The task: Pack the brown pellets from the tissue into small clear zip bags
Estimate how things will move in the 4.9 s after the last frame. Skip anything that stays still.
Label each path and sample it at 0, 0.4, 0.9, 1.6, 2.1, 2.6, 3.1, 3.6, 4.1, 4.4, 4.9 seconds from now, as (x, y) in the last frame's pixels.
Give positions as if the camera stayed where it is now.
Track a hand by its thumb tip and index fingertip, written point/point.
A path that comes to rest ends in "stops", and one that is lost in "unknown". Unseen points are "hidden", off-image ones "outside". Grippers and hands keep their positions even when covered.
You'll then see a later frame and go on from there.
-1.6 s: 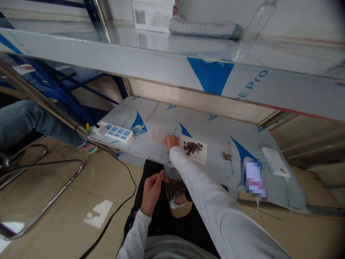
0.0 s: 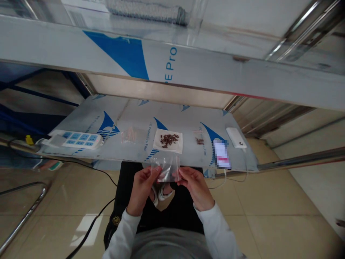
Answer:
small clear zip bag: (166, 169) (169, 164) (172, 169) (162, 171) (168, 176) (158, 178) (156, 175) (157, 171) (155, 172) (154, 171) (150, 173)
left hand: (160, 168)/(160, 177) (164, 167)/(161, 167) (171, 172)/(172, 170) (169, 178)/(168, 184) (169, 183)/(171, 172) (169, 179)/(159, 170) (165, 174)/(159, 170) (166, 171)/(162, 165) (165, 171)/(160, 166) (163, 170)/(157, 167) (160, 171)/(154, 168)
right hand: (180, 170)/(176, 173) (172, 171)/(173, 173) (171, 176)/(173, 180) (172, 174)/(164, 171) (166, 181)/(166, 179) (175, 141)/(174, 140) (177, 140)/(175, 139) (159, 171)/(156, 168) (157, 175)/(156, 169) (168, 148)/(167, 147) (163, 147)/(163, 147)

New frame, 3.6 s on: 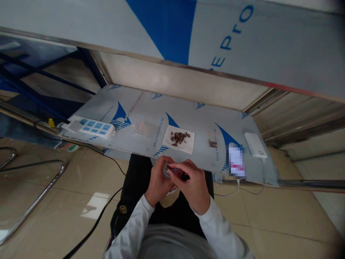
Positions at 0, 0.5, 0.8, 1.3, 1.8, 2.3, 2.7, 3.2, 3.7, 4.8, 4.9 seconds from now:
small clear zip bag: (168, 170) (166, 170) (164, 170) (159, 170) (159, 170) (161, 168) (161, 169) (161, 170) (162, 170) (174, 172) (174, 171)
left hand: (177, 171)/(173, 165) (176, 172)/(171, 166) (174, 171)/(168, 166) (170, 170)/(164, 166) (170, 170)/(164, 166) (170, 170)/(167, 164) (171, 170)/(167, 165) (171, 170)/(165, 166) (172, 170)/(167, 167) (168, 169)/(168, 167) (167, 168)/(168, 167)
right hand: (171, 172)/(168, 167) (168, 175)/(167, 169) (179, 147)/(178, 145) (174, 144)/(173, 144) (177, 145)/(175, 143) (166, 166)/(166, 164) (165, 173)/(163, 170) (185, 142)/(185, 141) (186, 141)/(186, 141) (183, 174)/(180, 171) (184, 173)/(181, 166)

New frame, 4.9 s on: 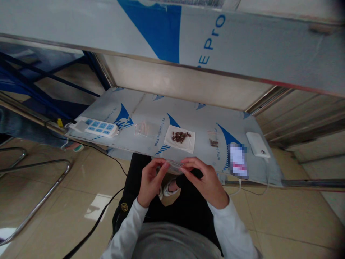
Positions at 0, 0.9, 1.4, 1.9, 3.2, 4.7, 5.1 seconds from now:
small clear zip bag: (174, 168) (173, 172) (174, 171) (173, 170) (174, 173) (208, 140) (208, 140)
left hand: (167, 164)/(168, 163) (168, 167)/(168, 167) (169, 168)/(168, 167) (170, 169)/(170, 169) (175, 172)/(175, 171) (159, 160)/(157, 171) (154, 161)/(154, 175)
right hand: (183, 169)/(181, 163) (177, 169)/(176, 168) (180, 170)/(180, 167) (180, 173)/(178, 169) (181, 171)/(180, 173) (219, 128)/(224, 124) (159, 131)/(156, 128)

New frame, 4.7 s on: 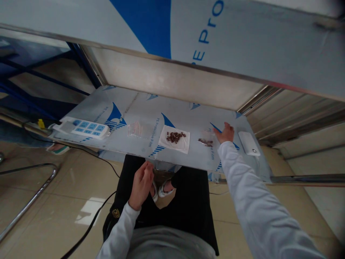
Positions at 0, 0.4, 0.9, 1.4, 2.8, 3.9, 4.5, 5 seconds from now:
small clear zip bag: hidden (137, 131) (137, 131) (135, 130) (159, 162) (158, 174) (155, 172) (157, 166)
left hand: (153, 163)/(151, 173) (148, 163)/(148, 178) (130, 164)/(131, 179) (132, 165)/(135, 179) (164, 169)/(162, 170) (168, 174)/(162, 168) (166, 173)/(160, 166) (166, 166)/(161, 160)
right hand: (213, 128)/(218, 124) (154, 131)/(151, 129) (145, 133)/(146, 135) (142, 131)/(143, 132) (169, 170)/(161, 168) (175, 144)/(176, 139) (178, 141)/(176, 139) (174, 145)/(174, 142)

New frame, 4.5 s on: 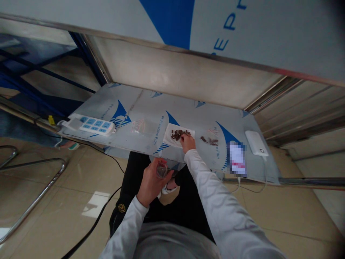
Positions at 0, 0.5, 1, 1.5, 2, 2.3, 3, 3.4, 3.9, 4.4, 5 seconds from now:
small clear zip bag: (161, 170) (163, 164) (172, 161) (168, 162) (165, 162) (168, 161) (163, 163) stops
left hand: (171, 171)/(166, 164) (172, 163)/(167, 157) (179, 163)/(178, 156) (178, 161)/(172, 156) (175, 161)/(169, 156) (176, 162)/(172, 156) (174, 162)/(168, 156) (172, 161)/(167, 156) stops
right hand: (182, 139)/(180, 138) (180, 143)/(179, 140) (173, 164)/(171, 159) (184, 138)/(184, 135) (185, 138)/(182, 137) (175, 152)/(174, 147) (183, 137)/(182, 134) (183, 138)/(180, 136) (179, 141)/(178, 137) (172, 149)/(170, 146) (182, 139)/(182, 139)

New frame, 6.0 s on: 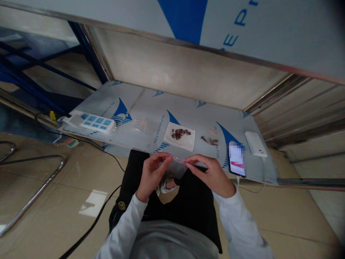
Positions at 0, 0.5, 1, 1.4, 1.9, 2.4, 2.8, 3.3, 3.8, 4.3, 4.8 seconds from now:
small clear zip bag: (177, 167) (174, 163) (175, 164) (176, 165) (177, 165) (175, 168) (175, 168) (176, 166) (204, 150) (210, 136) (210, 136)
left hand: (171, 159)/(171, 158) (171, 158)/(171, 158) (173, 160)/(172, 160) (173, 160)/(172, 159) (174, 162)/(173, 162) (177, 164)/(177, 164) (178, 164)/(177, 164) (174, 164)/(174, 163) (189, 174)/(188, 174) (168, 156)/(164, 165) (148, 153)/(152, 156)
right hand: (188, 164)/(184, 162) (178, 162)/(176, 161) (179, 162)/(177, 162) (181, 163)/(180, 161) (184, 163)/(183, 163) (180, 166)/(179, 165) (181, 164)/(179, 164) (182, 165)/(181, 160) (210, 138)/(207, 136) (209, 126)/(212, 120) (141, 133)/(140, 127)

